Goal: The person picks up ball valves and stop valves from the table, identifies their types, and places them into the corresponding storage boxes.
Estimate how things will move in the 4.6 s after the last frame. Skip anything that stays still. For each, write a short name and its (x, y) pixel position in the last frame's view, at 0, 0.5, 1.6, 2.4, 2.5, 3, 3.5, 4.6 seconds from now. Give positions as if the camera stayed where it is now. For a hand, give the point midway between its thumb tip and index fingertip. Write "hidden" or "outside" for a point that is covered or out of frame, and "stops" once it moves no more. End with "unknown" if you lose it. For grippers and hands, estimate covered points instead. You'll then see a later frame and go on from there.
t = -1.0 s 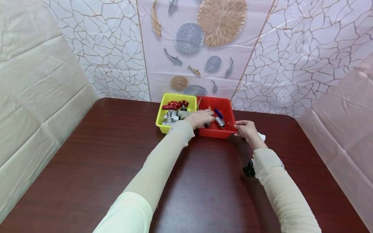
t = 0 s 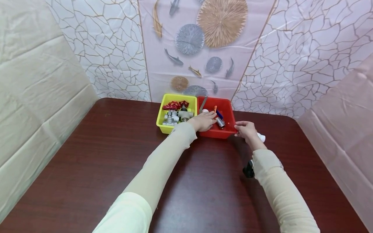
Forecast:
left hand: (219, 123) (213, 123) (213, 121) (205, 119) (204, 119) (204, 121) (202, 128) unknown

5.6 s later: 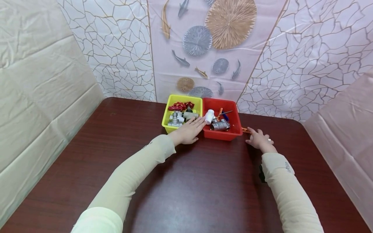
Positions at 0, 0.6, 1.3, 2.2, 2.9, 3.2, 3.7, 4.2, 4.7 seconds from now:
white ball valve with orange handle: (268, 140) (267, 140) (262, 137) (262, 128) (260, 116) (255, 115) (240, 116) (227, 117) (223, 120)
right hand: (250, 133) (251, 132) (255, 131) (259, 123) (257, 112) (251, 111) (238, 110) (226, 112) (221, 117)

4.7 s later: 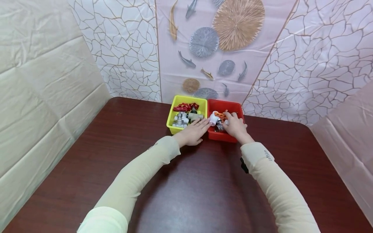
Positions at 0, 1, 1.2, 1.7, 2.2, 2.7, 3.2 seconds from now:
right hand: (226, 118) (224, 121) (226, 122) (226, 122) (228, 125) stops

